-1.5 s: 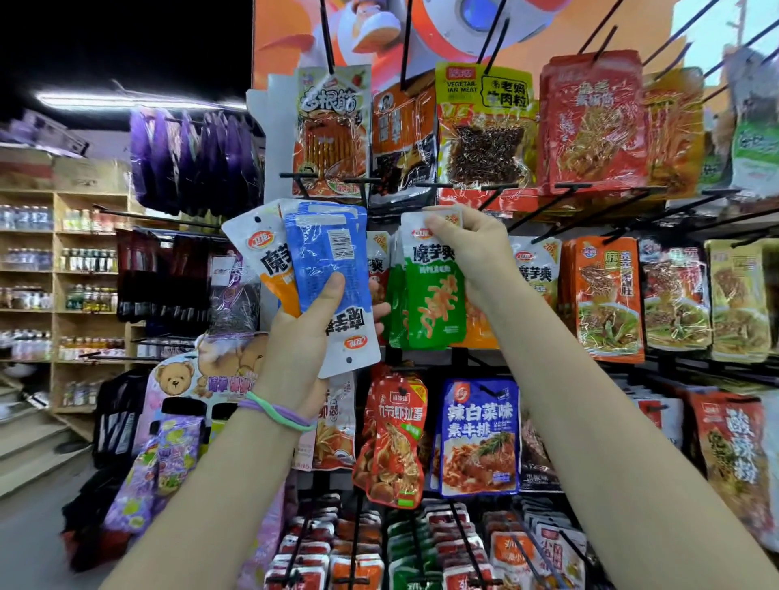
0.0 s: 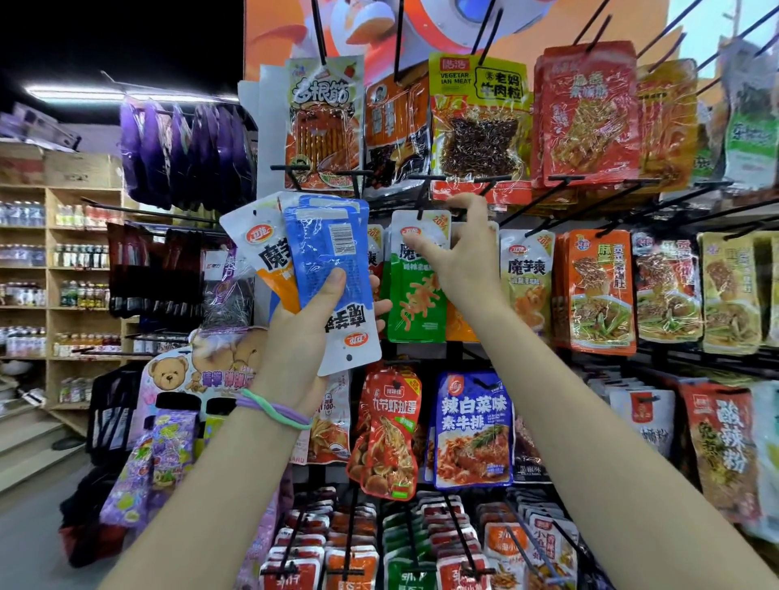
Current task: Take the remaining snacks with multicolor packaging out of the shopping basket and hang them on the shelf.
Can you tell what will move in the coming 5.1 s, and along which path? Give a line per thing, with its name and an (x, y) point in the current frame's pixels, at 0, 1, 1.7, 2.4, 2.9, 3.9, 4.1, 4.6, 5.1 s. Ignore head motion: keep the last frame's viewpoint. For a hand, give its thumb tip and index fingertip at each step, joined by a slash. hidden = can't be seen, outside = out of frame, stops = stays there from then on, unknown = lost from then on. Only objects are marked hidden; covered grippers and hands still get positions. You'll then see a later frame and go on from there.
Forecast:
blue konjac snack packet: (333, 280) (432, 310) (375, 316) (364, 290) (318, 286) (283, 280) (283, 280) hidden hidden
blue konjac snack packet: hidden (390, 315) (333, 312) (277, 309) (239, 302) (234, 290) (269, 293) (304, 261) (310, 272)
blue konjac snack packet: hidden (352, 285) (303, 290) (209, 279) (169, 270) (159, 271) (202, 263) (214, 300) (201, 304)
orange and white konjac snack packet: (270, 255) (302, 277) (259, 273) (154, 268) (110, 266) (100, 272) (153, 265) (153, 272) (132, 272)
left hand: (344, 272)/(359, 267) (370, 300)/(377, 296) (357, 309)/(374, 302) (274, 304)/(273, 293) (234, 294)/(227, 284) (222, 296)/(229, 272) (245, 284)/(259, 269) (193, 275)/(241, 281) (184, 286)/(235, 298)
right hand: (405, 230)/(442, 205) (429, 275)/(420, 281) (432, 320)/(379, 299) (356, 242)/(361, 258) (308, 209)/(321, 240) (302, 236)/(314, 213) (254, 231)/(277, 262) (287, 193)/(288, 213) (308, 197)/(306, 219)

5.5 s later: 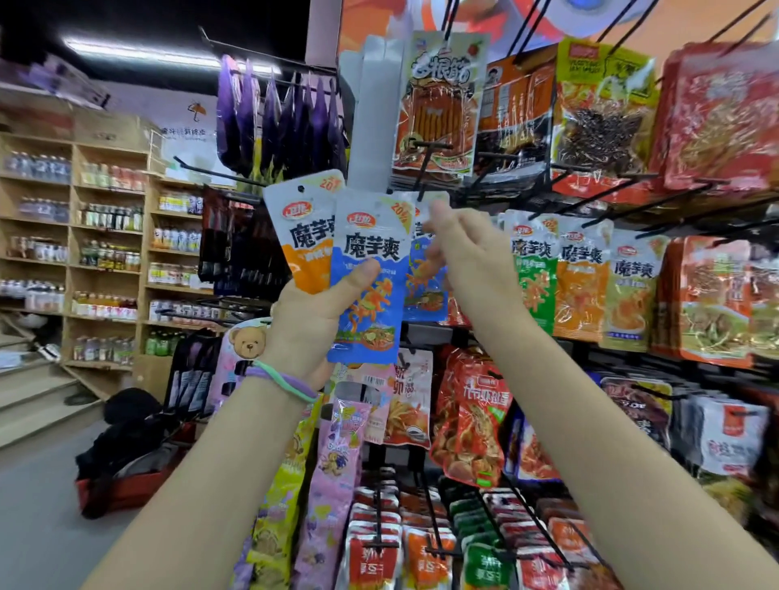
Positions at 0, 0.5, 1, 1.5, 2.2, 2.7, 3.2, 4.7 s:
blue konjac snack packet: (370, 277) (439, 248) (425, 245) (404, 251) stops
orange and white konjac snack packet: (308, 241) (333, 273) (334, 269) (327, 283) (481, 289) (616, 283) (601, 277) hidden
left hand: (383, 263)/(369, 279) (341, 251)/(365, 272) (343, 248)/(371, 277) (333, 262)/(361, 288) (476, 293)/(476, 286) (590, 226)/(590, 237) (596, 208)/(591, 218) outside
right hand: (431, 207)/(432, 243) (441, 183)/(451, 201) (425, 172)/(434, 200) (428, 169)/(434, 199) (479, 228)/(472, 246) (616, 217)/(608, 231) (614, 211)/(600, 228) outside

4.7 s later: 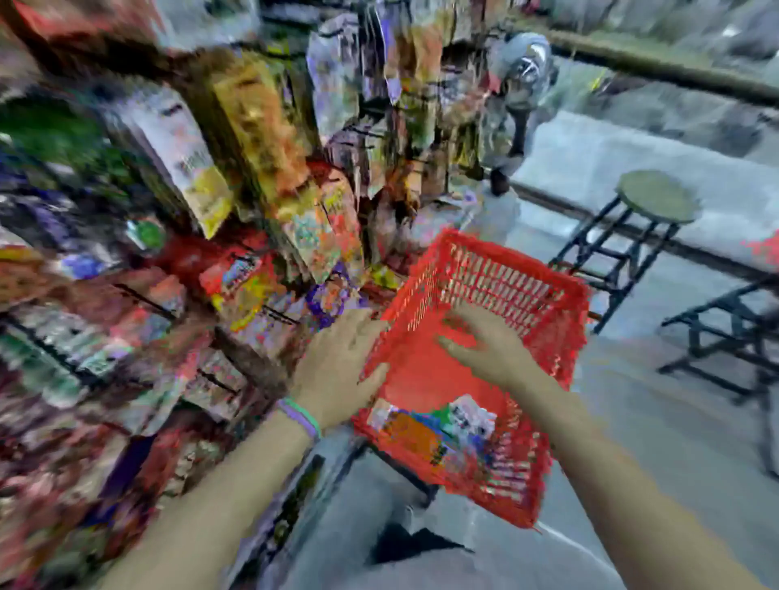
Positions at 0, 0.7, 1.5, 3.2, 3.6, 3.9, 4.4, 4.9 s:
orange and white konjac snack packet: (408, 432) (408, 432) (404, 431) (377, 317) outside hidden hidden hidden
dark orange snack packet: hidden hidden hidden (410, 244) outside hidden hidden hidden
blue konjac snack packet: hidden hidden hidden (360, 236) (158, 197) hidden hidden hidden
green konjac snack packet: hidden hidden hidden (347, 279) outside hidden hidden hidden
blue konjac snack packet: hidden hidden hidden (396, 359) (246, 385) outside hidden hidden
left hand: (384, 368)/(374, 336) (417, 435)/(383, 359) (417, 430)/(378, 351) (391, 308)/(376, 299) outside unknown
right hand: (434, 344)/(443, 333) (438, 452)/(451, 414) (425, 459)/(434, 444) (385, 270)/(374, 250) unknown

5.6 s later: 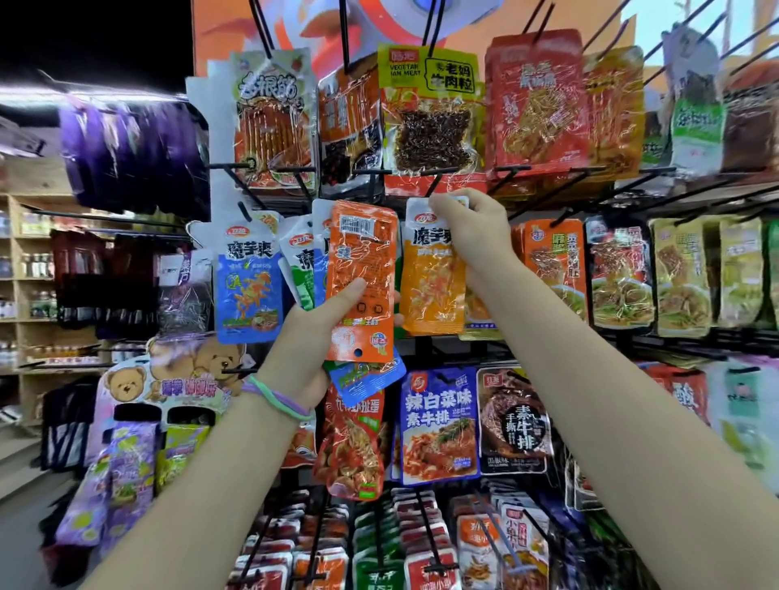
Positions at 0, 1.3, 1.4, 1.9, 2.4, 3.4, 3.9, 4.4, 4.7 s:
dark orange snack packet: (362, 281) (502, 214) (483, 255) (519, 297) (588, 270) (560, 279) stops
blue konjac snack packet: (321, 249) (366, 273) (381, 271) (475, 246) (508, 272) (530, 288) (345, 294) (247, 270) (231, 261)
green konjac snack packet: (301, 264) (316, 258) (333, 255) (435, 239) (462, 249) (427, 288) (218, 297) (153, 301) (154, 302)
blue konjac snack packet: (365, 377) (379, 368) (400, 364) (464, 372) (508, 366) (439, 377) (250, 390) (174, 400) (169, 397)
left hand: (364, 282)/(381, 280) (379, 263)/(399, 283) (397, 247)/(414, 280) (528, 281)/(514, 277) (517, 266)/(521, 287) (452, 248)/(433, 277) (215, 264)/(221, 286) (153, 284)/(187, 292) (154, 286)/(184, 290)
right hand: (432, 201)/(439, 215) (508, 241)/(532, 229) (491, 280)/(496, 262) (523, 272)/(515, 274) (582, 221)/(595, 210) (516, 252)/(522, 237) (323, 220)/(333, 245) (232, 200)/(244, 213) (242, 195)/(254, 218)

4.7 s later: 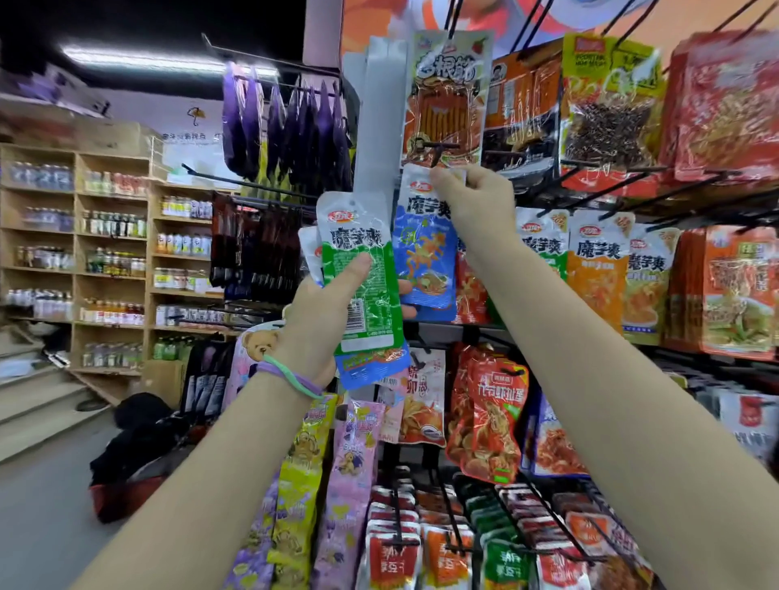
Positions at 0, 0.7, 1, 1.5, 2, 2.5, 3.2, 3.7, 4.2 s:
blue konjac snack packet: (427, 240) (434, 254) (452, 254) stops
green konjac snack packet: (362, 273) (375, 273) (408, 269) (528, 287) (576, 281) (556, 259) (551, 273) (554, 259) (534, 269)
blue konjac snack packet: (371, 364) (377, 366) (356, 293) (448, 282) (439, 289) (425, 281) (437, 293) stops
left hand: (368, 257)/(386, 264) (390, 244)/(369, 249) (423, 268)/(415, 249) (529, 238)/(516, 287) (517, 255)/(523, 267) (497, 243)/(507, 262) (499, 264)/(500, 275) (499, 263)/(505, 274) (515, 266)/(496, 261)
right hand: (435, 176)/(455, 200) (445, 194)/(436, 202) (470, 204)/(467, 229) (525, 261)/(526, 274) (571, 215)/(569, 210) (553, 190)/(557, 193) (561, 220)/(580, 209) (564, 201)/(563, 187) (544, 247)/(552, 237)

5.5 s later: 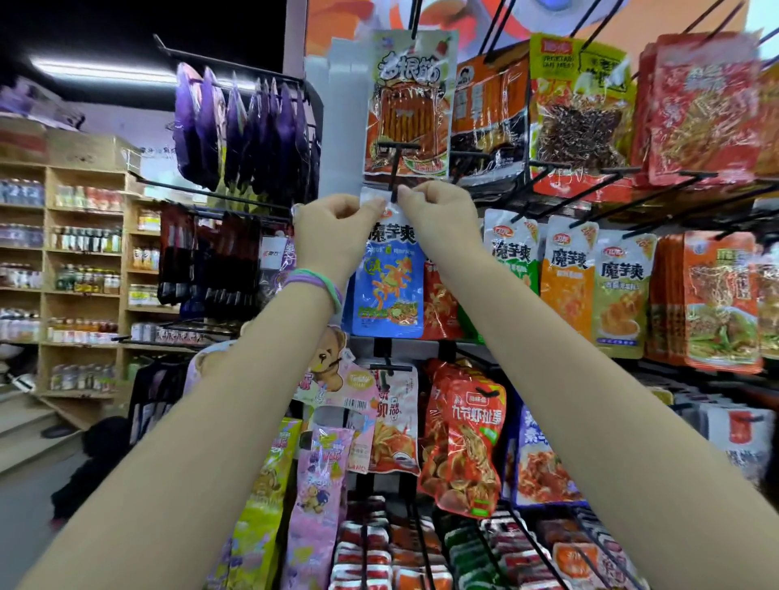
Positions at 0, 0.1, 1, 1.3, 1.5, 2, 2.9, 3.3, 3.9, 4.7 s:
blue konjac snack packet: (391, 268) (387, 266) (354, 240) hidden hidden hidden hidden hidden hidden hidden
left hand: (385, 198)/(368, 227) (383, 199)/(365, 209) unknown

